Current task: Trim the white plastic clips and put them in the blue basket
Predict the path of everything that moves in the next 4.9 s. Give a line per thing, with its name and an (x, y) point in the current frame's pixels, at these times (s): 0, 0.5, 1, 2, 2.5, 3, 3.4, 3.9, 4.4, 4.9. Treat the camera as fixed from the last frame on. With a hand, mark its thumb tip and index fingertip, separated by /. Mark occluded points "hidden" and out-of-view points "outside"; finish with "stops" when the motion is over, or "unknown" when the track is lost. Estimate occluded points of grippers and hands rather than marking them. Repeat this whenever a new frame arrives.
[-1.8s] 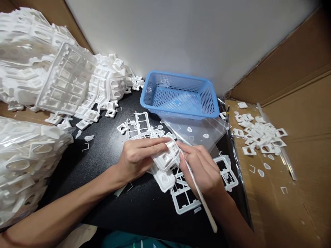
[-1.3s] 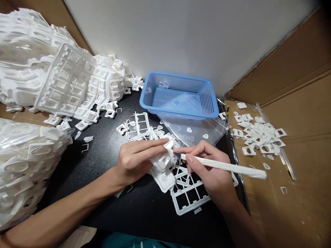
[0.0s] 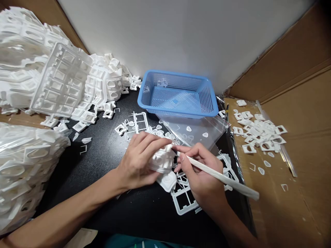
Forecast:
white-handled craft knife: (217, 175) (206, 194) (198, 192) (222, 172) (223, 177) (223, 189) (215, 202) (203, 206) (202, 189) (229, 182)
sheet of white plastic clips: (161, 157) (160, 159) (163, 157) (162, 164) (160, 170) (160, 170) (158, 167) (159, 165) (158, 169) (159, 164)
left hand: (162, 162)/(171, 146) (167, 152)/(165, 148) (168, 150)/(162, 149) (168, 156)/(164, 155) (168, 163)/(166, 163) (170, 160)/(164, 161) (169, 154)/(163, 156) (168, 152)/(162, 153) (170, 158)/(162, 157) (167, 152)/(159, 153)
right hand: (180, 156)/(184, 165) (179, 163)/(174, 166) (182, 160)/(174, 159) (184, 163)/(188, 169) (184, 172)/(190, 178) (183, 173)/(187, 180) (182, 172)/(180, 178) (180, 169)/(175, 176) (184, 162)/(179, 165) (189, 161)/(191, 165)

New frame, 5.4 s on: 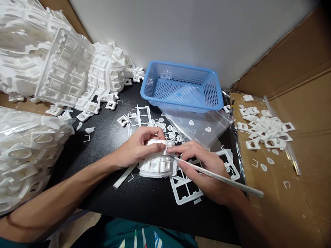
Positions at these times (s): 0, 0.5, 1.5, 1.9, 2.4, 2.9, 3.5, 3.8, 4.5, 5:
white-handled craft knife: (216, 176) (204, 198) (226, 172) (220, 175) (218, 175) (215, 186) (194, 183) (217, 176) (215, 186) (192, 203)
left hand: (169, 147)/(160, 148) (170, 144)/(161, 145) (169, 143)/(163, 146) (170, 144)/(164, 146) (171, 145)/(164, 148) (171, 145)/(165, 148) (168, 143)/(162, 145) (164, 140)/(160, 143) (164, 146)/(159, 148) (165, 148)/(160, 150)
right hand: (180, 163)/(183, 168) (180, 163)/(175, 170) (186, 157)/(189, 160) (182, 160)/(185, 166) (182, 161)/(184, 166) (182, 163)/(182, 169) (184, 156)/(180, 161) (189, 151)/(188, 153) (179, 166)/(175, 167) (173, 170)/(175, 177)

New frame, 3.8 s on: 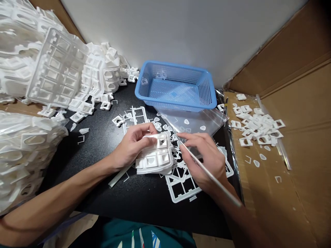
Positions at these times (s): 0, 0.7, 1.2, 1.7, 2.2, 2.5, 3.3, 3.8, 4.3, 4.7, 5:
white-handled craft knife: (209, 173) (207, 182) (186, 200) (204, 176) (223, 172) (213, 177) (210, 177) (228, 171) (212, 181) (207, 171) (209, 167)
sheet of white plastic clips: (155, 153) (149, 158) (148, 158) (150, 160) (152, 160) (149, 160) (149, 161) (158, 155) (152, 154) (153, 155) (155, 159)
left hand: (158, 139)/(154, 142) (158, 145)/(153, 147) (159, 147)/(155, 149) (160, 148)/(156, 151) (161, 146)/(157, 149) (160, 147)/(156, 150) (161, 147)/(156, 149) (168, 143)/(164, 142) (162, 138)/(162, 137) (163, 141)/(165, 139) (166, 143)/(169, 138)
right hand: (183, 150)/(181, 151) (173, 164)/(169, 166) (167, 168)/(170, 175) (186, 149)/(183, 151) (183, 157)/(185, 158) (176, 166)/(175, 167) (174, 166)/(176, 171) (190, 154)/(190, 156) (180, 159)/(175, 158) (175, 155)/(172, 155) (179, 150)/(176, 152)

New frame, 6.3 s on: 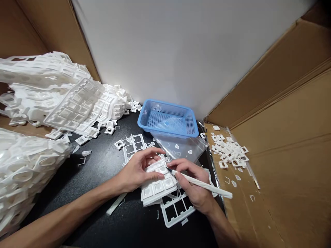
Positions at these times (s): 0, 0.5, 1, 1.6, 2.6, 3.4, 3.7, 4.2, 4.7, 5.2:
white-handled craft knife: (201, 184) (194, 184) (199, 191) (193, 192) (185, 201) (216, 172) (228, 167) (197, 171) (191, 177) (179, 173)
sheet of white plastic clips: (158, 181) (157, 181) (158, 180) (158, 180) (157, 178) (157, 168) (154, 157) (152, 169) stops
left hand: (166, 179)/(165, 154) (164, 176)/(166, 154) (164, 177)/(166, 157) (162, 177)/(165, 158) (160, 171)/(163, 154) (157, 163)/(153, 151) (150, 159)/(158, 164) (161, 187)/(161, 175) (164, 180)/(166, 169) (163, 180)/(166, 167)
right hand: (176, 175)/(176, 178) (172, 173)/(170, 174) (174, 181)/(175, 184) (171, 180)/(166, 183) (169, 179)/(164, 183) (195, 154)/(197, 156) (202, 149)/(203, 151) (175, 169)/(176, 172) (173, 177)/(173, 179) (170, 175)/(173, 179)

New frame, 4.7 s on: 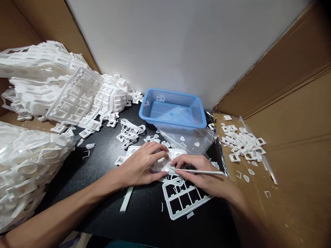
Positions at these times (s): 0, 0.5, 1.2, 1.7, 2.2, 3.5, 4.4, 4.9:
white-handled craft knife: (198, 172) (184, 167) (189, 205) (217, 150) (219, 166) (210, 176) (204, 186) (187, 199)
left hand: (168, 173)/(170, 162) (167, 173)/(170, 160) (170, 171)/(175, 158) (168, 168)/(172, 147) (166, 163)/(166, 159) (163, 155)/(162, 141) (169, 167)/(168, 159) (169, 160)/(169, 150)
right hand: (177, 171)/(178, 173) (174, 168)/(177, 173) (178, 175)/(172, 176) (201, 138)/(197, 135) (193, 148)/(197, 153) (184, 166)/(187, 166) (182, 174)/(175, 175) (174, 171)/(169, 178)

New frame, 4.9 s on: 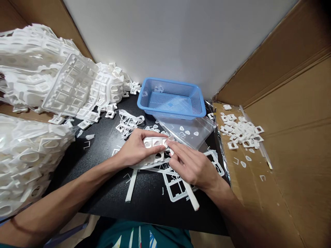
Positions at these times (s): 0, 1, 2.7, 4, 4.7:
white-handled craft knife: (185, 183) (197, 148) (182, 182) (196, 165) (183, 166)
sheet of white plastic clips: (154, 151) (158, 152) (153, 152) (145, 150) (145, 152)
left hand: (168, 147)/(168, 139) (169, 149)/(168, 140) (164, 153)/(162, 145) (155, 152)/(161, 134) (151, 154)/(163, 143)
right hand: (173, 158)/(169, 165) (192, 133)/(186, 129) (167, 158)/(168, 163) (175, 151)/(174, 151) (165, 158)/(159, 156)

